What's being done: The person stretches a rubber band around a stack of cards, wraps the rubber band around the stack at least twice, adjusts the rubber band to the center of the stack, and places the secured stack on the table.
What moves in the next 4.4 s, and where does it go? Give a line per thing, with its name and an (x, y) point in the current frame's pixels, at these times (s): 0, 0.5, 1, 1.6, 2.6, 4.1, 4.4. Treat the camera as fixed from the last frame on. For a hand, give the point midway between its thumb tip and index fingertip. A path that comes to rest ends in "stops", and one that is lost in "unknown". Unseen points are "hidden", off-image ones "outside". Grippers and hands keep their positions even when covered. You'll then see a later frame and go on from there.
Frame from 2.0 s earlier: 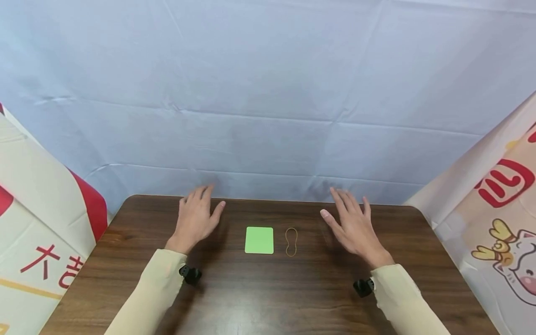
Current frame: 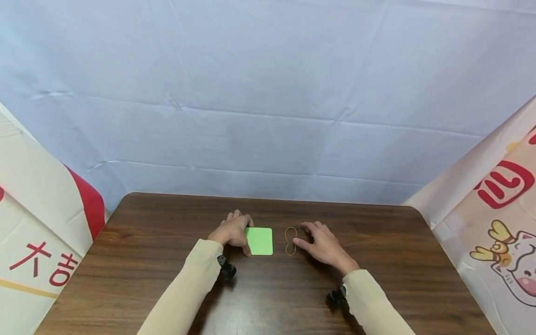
stack of green square cards: (260, 241) (259, 242) (258, 240) (262, 231) (261, 232) (265, 218) (264, 211)
tan rubber band: (291, 241) (291, 241) (291, 241) (290, 242) (303, 239) (314, 216) (309, 219)
left hand: (259, 241) (258, 241) (256, 235) (260, 227) (259, 232) (259, 220) (260, 213)
right hand: (303, 231) (303, 231) (299, 232) (300, 235) (309, 227) (316, 213) (307, 218)

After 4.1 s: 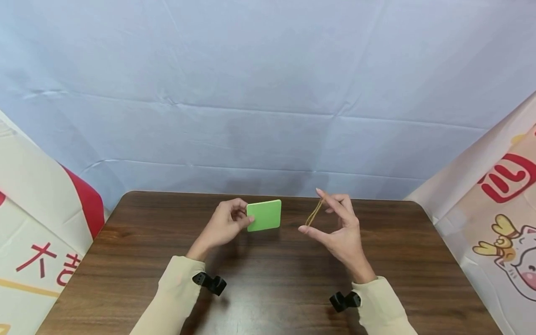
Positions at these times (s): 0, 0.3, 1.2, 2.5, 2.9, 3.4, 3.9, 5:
stack of green square cards: (264, 216) (263, 209) (269, 212) (276, 220) (276, 214) (269, 204) (265, 200) (260, 191)
tan rubber band: (314, 214) (309, 217) (297, 221) (292, 225) (291, 223) (285, 220) (282, 217) (279, 215)
left hand: (259, 217) (259, 211) (263, 208) (270, 216) (269, 211) (263, 203) (260, 200) (256, 194)
right hand: (315, 211) (307, 215) (295, 220) (292, 224) (290, 227) (286, 246) (286, 256) (289, 224)

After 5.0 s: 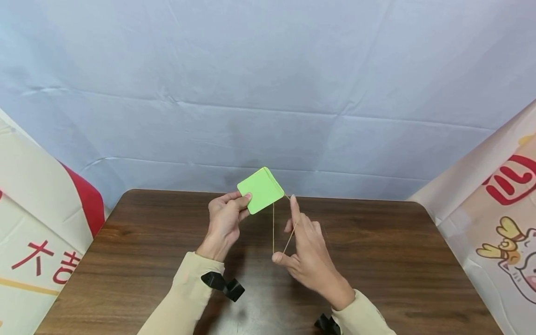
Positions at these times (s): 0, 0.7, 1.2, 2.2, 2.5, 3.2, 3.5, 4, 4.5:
tan rubber band: (281, 216) (279, 199) (280, 204) (304, 228) (306, 231) (299, 250) (292, 255) (284, 249) (283, 243)
right hand: (291, 225) (297, 213) (295, 213) (286, 225) (286, 235) (291, 261) (286, 264) (290, 249) (297, 244)

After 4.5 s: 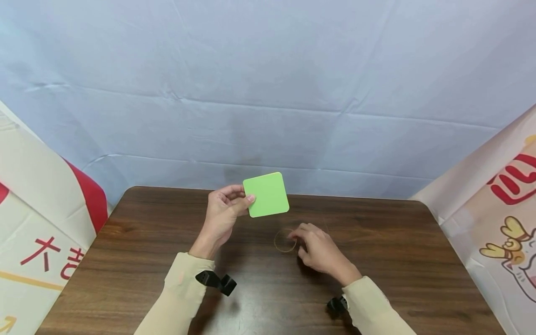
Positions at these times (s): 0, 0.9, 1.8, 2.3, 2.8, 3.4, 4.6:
stack of green square cards: (266, 195) (267, 195) (266, 194) (266, 196) (271, 210) (278, 222) (271, 199)
tan rubber band: (286, 241) (294, 239) (292, 228) (296, 225) (298, 224) (294, 224) (282, 224)
left hand: (260, 195) (260, 194) (260, 194) (260, 195) (266, 206) (274, 215) (266, 199)
right hand: (300, 242) (298, 238) (302, 229) (298, 223) (296, 224) (291, 225) (283, 244)

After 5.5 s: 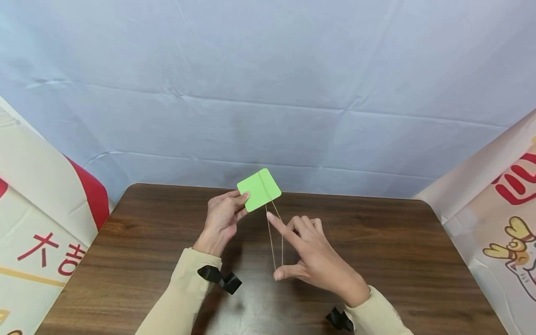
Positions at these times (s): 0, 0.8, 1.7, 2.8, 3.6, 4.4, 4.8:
stack of green square cards: (259, 190) (259, 187) (259, 186) (272, 222) (274, 228) (273, 218) (273, 214)
tan rubber band: (274, 226) (275, 211) (270, 201) (281, 227) (280, 232) (279, 220) (278, 214)
left hand: (255, 192) (255, 189) (254, 186) (268, 213) (272, 219) (269, 211) (268, 209)
right hand: (279, 245) (286, 224) (300, 210) (294, 217) (294, 215) (298, 210) (296, 213)

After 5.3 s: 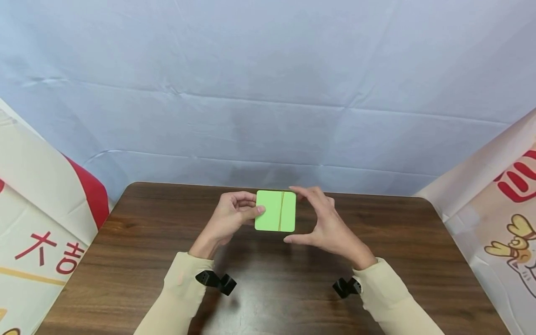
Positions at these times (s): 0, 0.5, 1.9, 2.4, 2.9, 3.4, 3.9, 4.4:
stack of green square cards: (276, 211) (278, 212) (282, 215) stops
tan rubber band: (281, 211) (284, 212) (288, 215) stops
left hand: (270, 206) (274, 203) (281, 216) stops

